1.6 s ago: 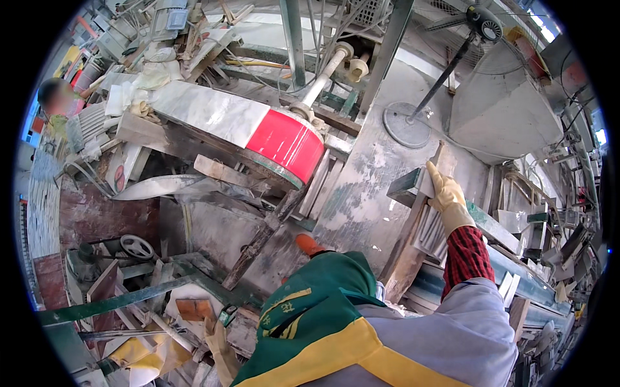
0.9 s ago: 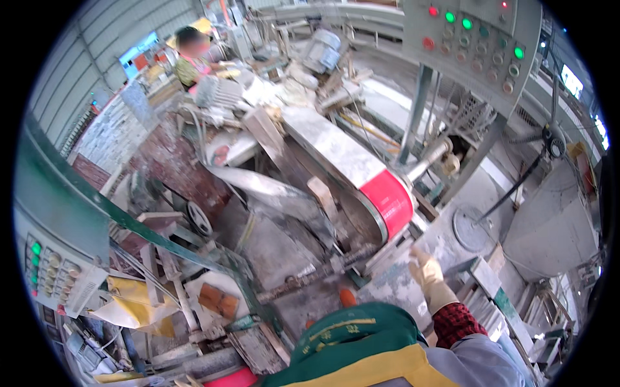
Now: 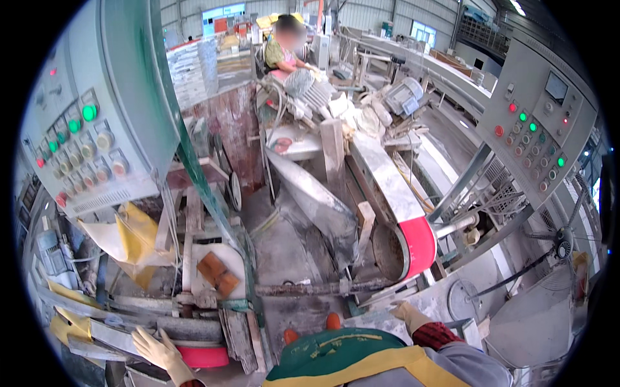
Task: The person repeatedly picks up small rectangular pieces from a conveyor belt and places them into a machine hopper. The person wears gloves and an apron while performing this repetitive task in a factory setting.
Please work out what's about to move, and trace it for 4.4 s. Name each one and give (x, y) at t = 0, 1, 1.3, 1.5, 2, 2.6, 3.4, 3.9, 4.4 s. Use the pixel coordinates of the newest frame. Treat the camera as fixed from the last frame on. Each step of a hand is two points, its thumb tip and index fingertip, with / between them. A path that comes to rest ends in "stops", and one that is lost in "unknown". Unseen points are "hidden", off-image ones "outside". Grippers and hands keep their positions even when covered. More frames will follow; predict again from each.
small grey marble tile: (130, 343) (134, 348) (135, 350) (133, 351) (140, 352) (142, 353) (269, 301) (353, 250) (406, 220)
left hand: (155, 335)/(135, 332) (157, 341)/(144, 341) (159, 341)/(146, 342) (158, 343)/(146, 344) (161, 341)/(150, 342) (163, 337)/(155, 340) (196, 349)/(176, 345) (352, 288)/(350, 255) (271, 305)/(261, 294)
right hand: (385, 312)/(387, 304) (379, 306)/(385, 306) (384, 294)/(390, 300) (383, 295)/(389, 300) (387, 306)/(390, 308) (382, 308)/(384, 310) (353, 302)/(352, 303) (346, 272)/(353, 254) (402, 227)/(413, 219)

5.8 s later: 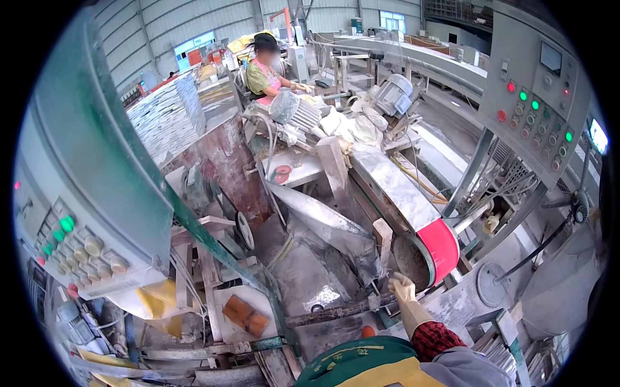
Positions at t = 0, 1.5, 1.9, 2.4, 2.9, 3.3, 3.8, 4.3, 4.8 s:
left hand: outside (337, 306)/(329, 286) (297, 323)/(288, 312) (256, 338)/(246, 328) outside/(178, 383) (196, 376)/(180, 378) (187, 386)/outside outside outside
right hand: (394, 279)/(395, 271) (417, 243)/(431, 229) (427, 235)/(441, 227) (437, 231)/(444, 229) (402, 265)/(403, 259) (413, 296)/(409, 295) (379, 286)/(374, 284) (389, 305)/(387, 303) (371, 312)/(369, 307)

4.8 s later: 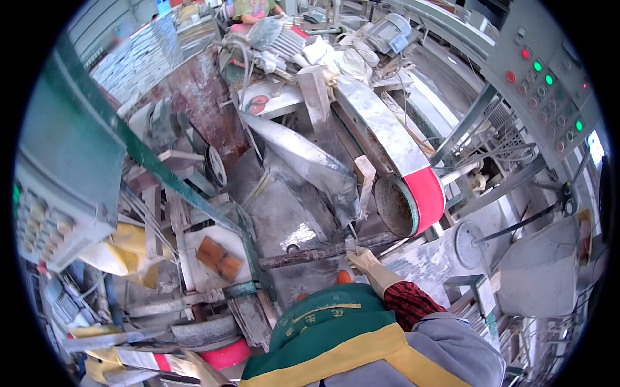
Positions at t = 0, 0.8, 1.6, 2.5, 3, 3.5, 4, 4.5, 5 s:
small grey marble tile: (181, 365) (391, 192) (417, 180) (413, 168) stops
small grey marble tile: hidden hidden hidden (143, 362) (146, 362) (133, 358) (205, 305) (339, 197) (419, 186)
left hand: (183, 351)/(166, 353) (375, 232)/(375, 201) (279, 262)/(266, 251) (157, 338)/(139, 344) (166, 349)/(149, 351) (163, 349)/(151, 348) (202, 344)/(189, 341) (350, 228)/(346, 197) (335, 229)/(334, 205)
right hand: (348, 257)/(346, 251) (390, 200)/(406, 181) (409, 183)/(427, 184) (380, 217)/(382, 209) (363, 232)/(362, 223) (358, 242)/(355, 236) (345, 239)/(342, 233) (340, 217)/(338, 200) (416, 190)/(433, 186)

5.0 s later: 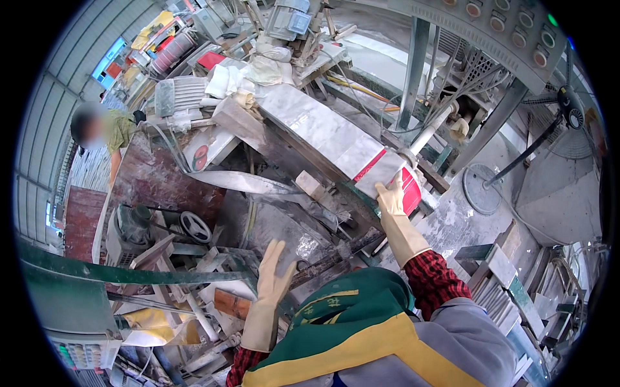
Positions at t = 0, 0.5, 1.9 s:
small grey marble tile: (381, 174) (382, 170) (379, 159)
left hand: (294, 265)/(282, 244) (274, 285)/(264, 271) outside
right hand: (378, 182)/(398, 166) (376, 182)/(397, 171) (343, 263)/(338, 256)

